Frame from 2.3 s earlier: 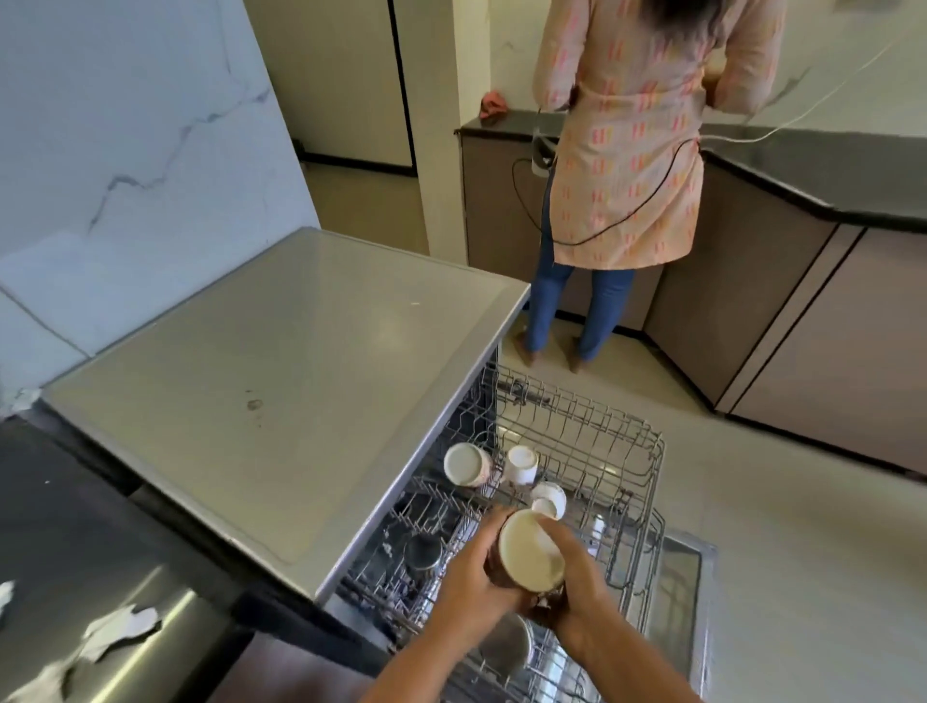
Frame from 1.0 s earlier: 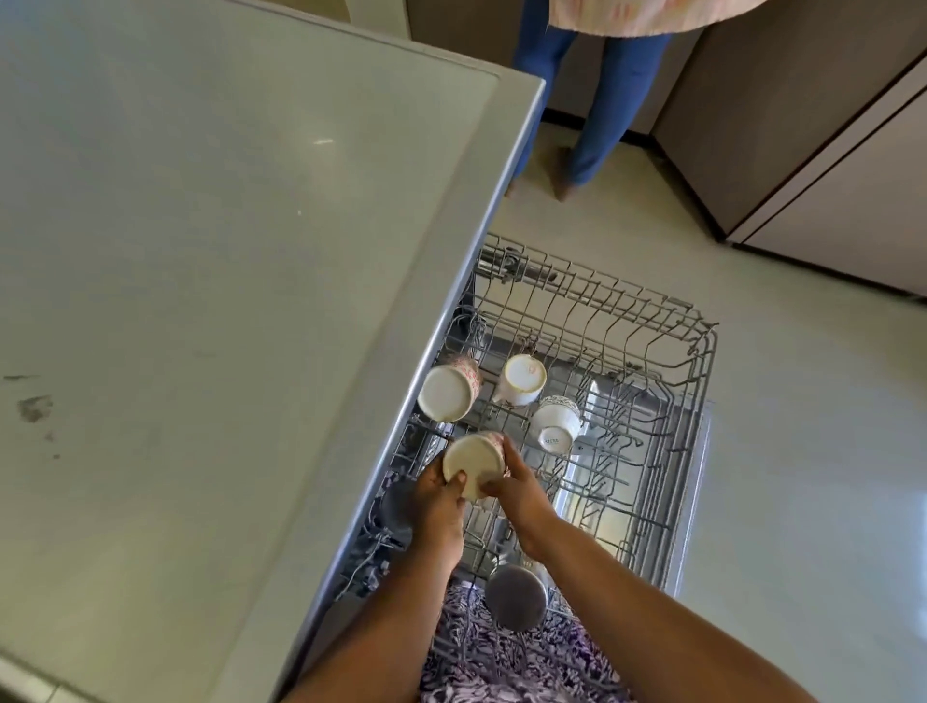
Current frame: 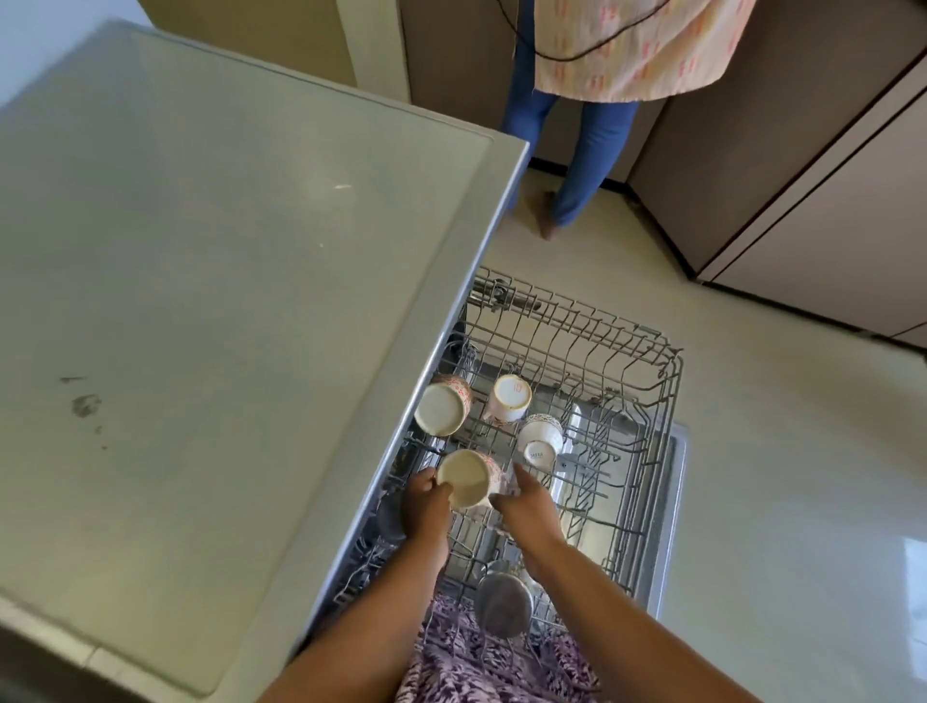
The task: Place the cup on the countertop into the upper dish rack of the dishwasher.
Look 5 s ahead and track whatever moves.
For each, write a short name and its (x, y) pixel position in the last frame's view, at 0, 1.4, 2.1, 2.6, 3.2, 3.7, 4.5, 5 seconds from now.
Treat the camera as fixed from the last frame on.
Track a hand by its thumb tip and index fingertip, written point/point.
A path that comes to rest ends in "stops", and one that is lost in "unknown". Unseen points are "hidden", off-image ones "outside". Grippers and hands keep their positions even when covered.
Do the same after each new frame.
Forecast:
small white bowl-shaped cup: hidden outside outside outside outside outside outside (479, 621)
left hand: (450, 489)/(454, 472) outside outside outside outside unknown
right hand: (492, 500)/(518, 457) outside outside outside outside outside outside (560, 691)/(581, 668)

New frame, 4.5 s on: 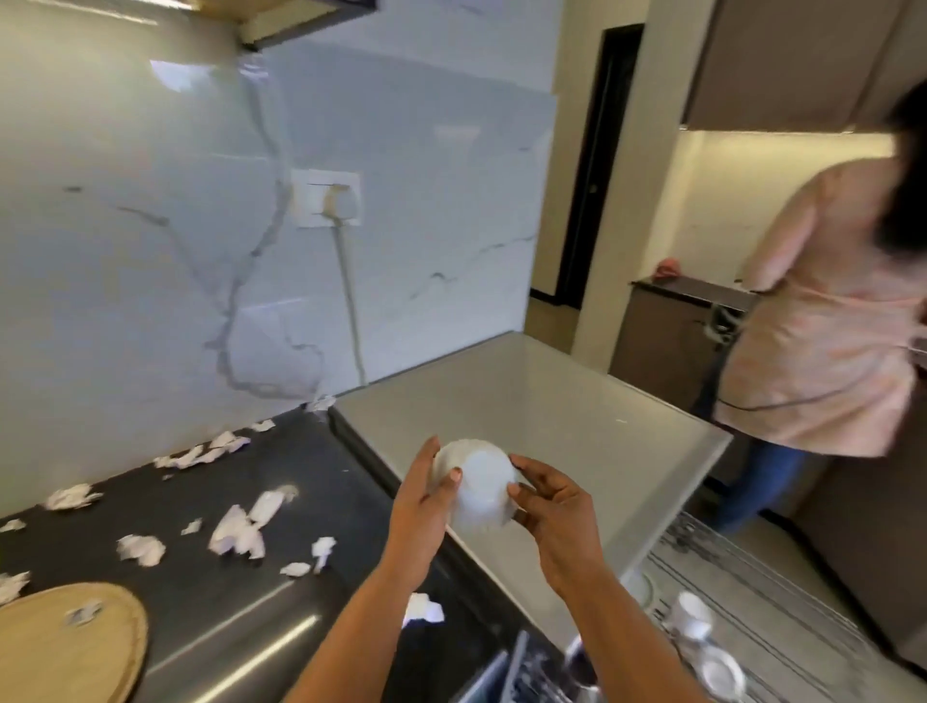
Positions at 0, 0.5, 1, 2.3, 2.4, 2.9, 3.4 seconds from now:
small white bowl-shaped cup: (474, 483) (729, 622) (767, 684) (765, 645) stops
upper wire dish rack: (695, 631) (695, 631) (695, 631) (695, 631) (695, 631) (695, 631) (791, 636)
left hand: (468, 476)/(450, 440) (680, 607)/(705, 592) (726, 640)/(741, 635) (761, 640)/(749, 611) (761, 641)/(751, 618) (786, 691)/(770, 667) outside
right hand: (519, 495)/(518, 468) (791, 641)/(803, 633) (822, 697)/(823, 702) (776, 651)/(797, 664) (773, 652)/(794, 661) (824, 688)/(832, 683) outside

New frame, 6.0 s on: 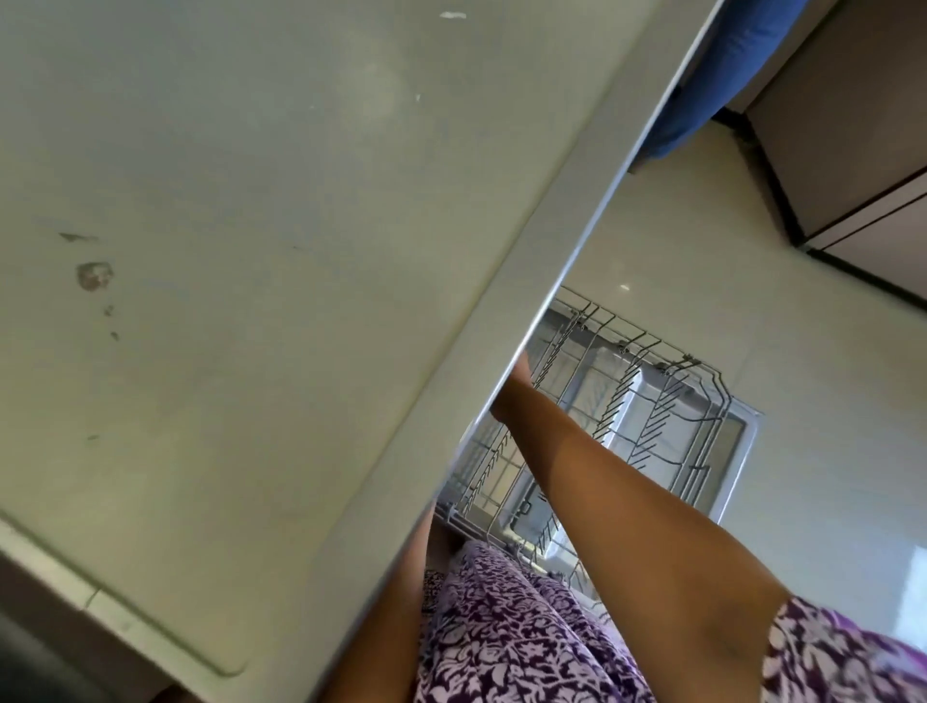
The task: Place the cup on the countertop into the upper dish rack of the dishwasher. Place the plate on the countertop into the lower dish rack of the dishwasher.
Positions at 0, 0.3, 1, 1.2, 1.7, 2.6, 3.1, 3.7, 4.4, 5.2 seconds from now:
upper wire dish rack: hidden (457, 416) (461, 371) stops

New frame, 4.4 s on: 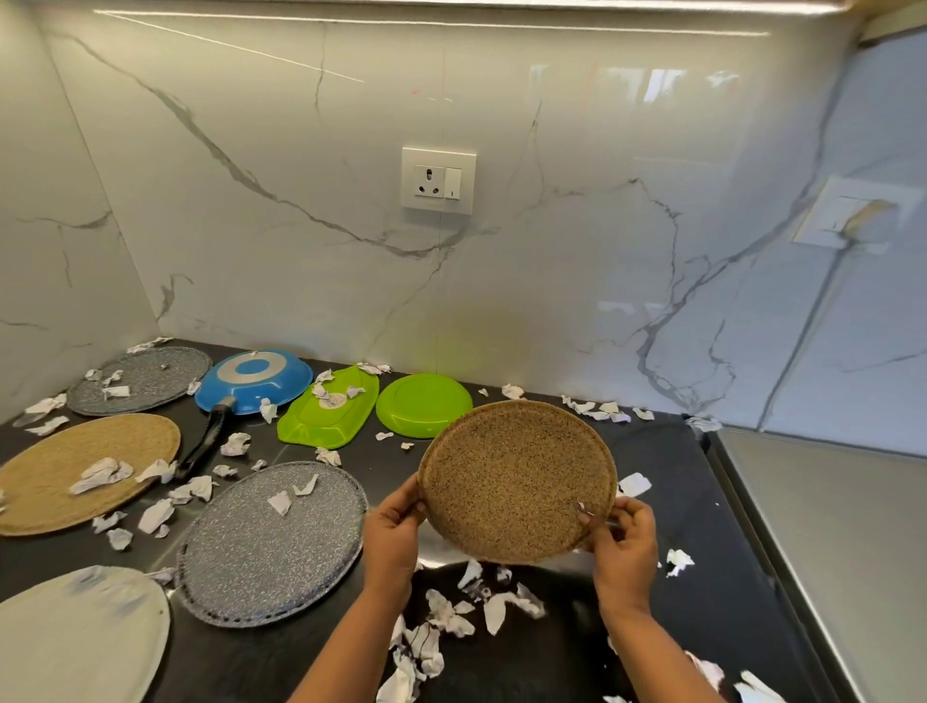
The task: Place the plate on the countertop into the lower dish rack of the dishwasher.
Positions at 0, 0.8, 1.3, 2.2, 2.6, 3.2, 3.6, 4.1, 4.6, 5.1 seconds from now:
tan speckled plate: (517, 481) outside outside hidden hidden outside outside outside outside outside
left hand: (422, 514)/(419, 476) (677, 642)/(689, 606) outside outside outside outside outside outside outside outside
right hand: (590, 517)/(610, 505) outside outside unknown

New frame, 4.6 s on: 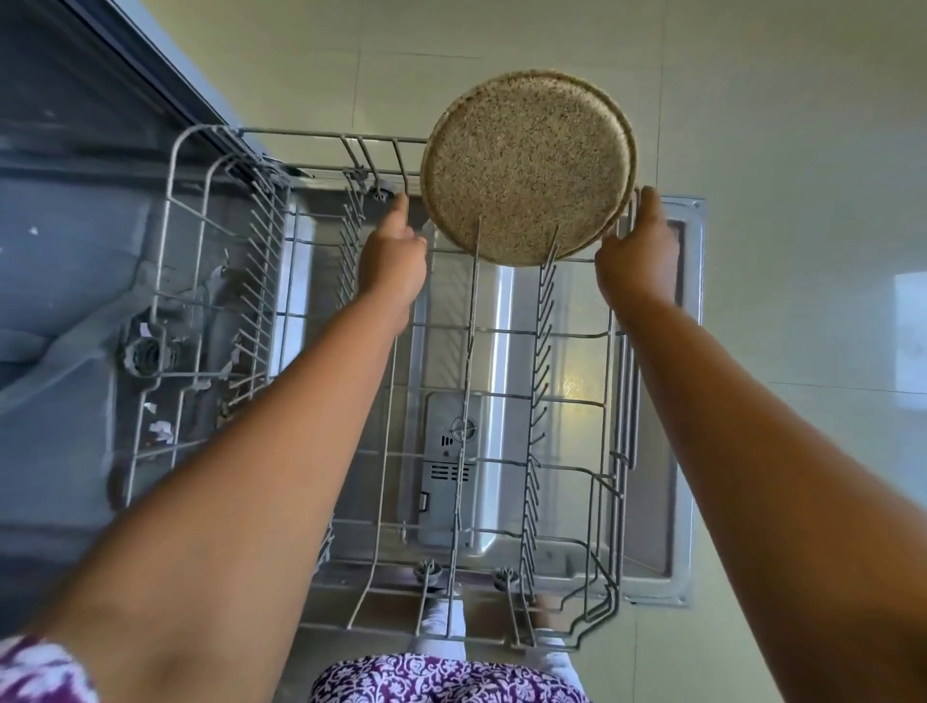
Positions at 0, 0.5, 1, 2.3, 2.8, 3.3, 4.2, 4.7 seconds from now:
left hand: (414, 247)/(403, 201) (409, 432)/(419, 403) unknown
right hand: (615, 238)/(629, 196) (510, 454)/(540, 373) unknown

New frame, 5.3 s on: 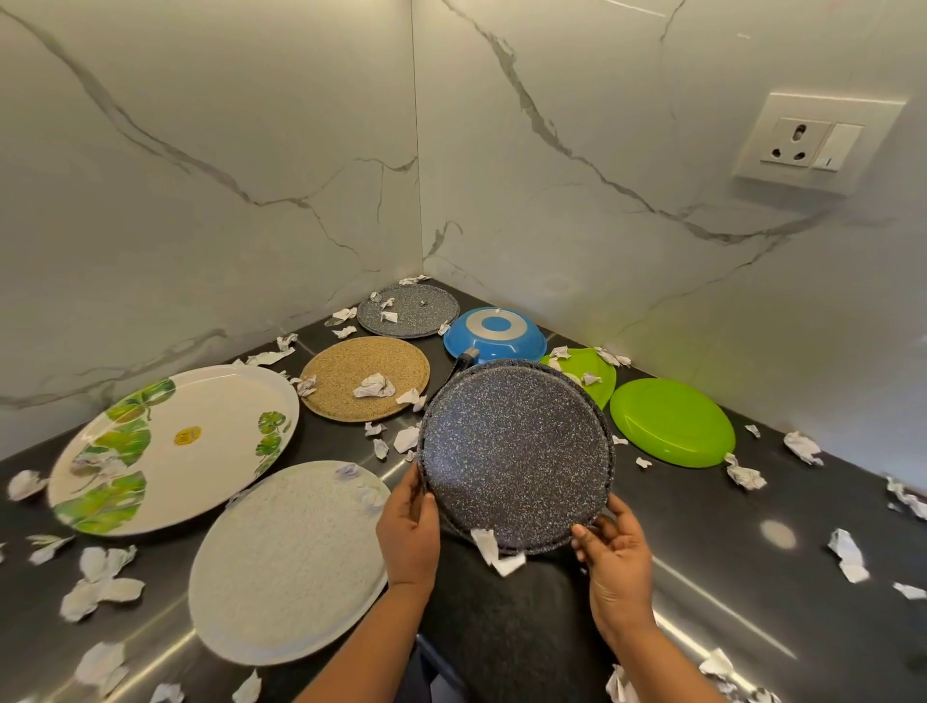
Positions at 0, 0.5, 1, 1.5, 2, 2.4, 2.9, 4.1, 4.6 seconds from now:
gray speckled plate: (516, 458) (529, 451) (584, 500) outside outside hidden hidden hidden hidden
left hand: (426, 498)/(414, 464) (454, 505)/(425, 443) (486, 545)/(458, 467) (492, 646)/(515, 646) outside unknown
right hand: (574, 532)/(593, 494) (577, 530)/(591, 511) (650, 577)/(650, 566) outside unknown

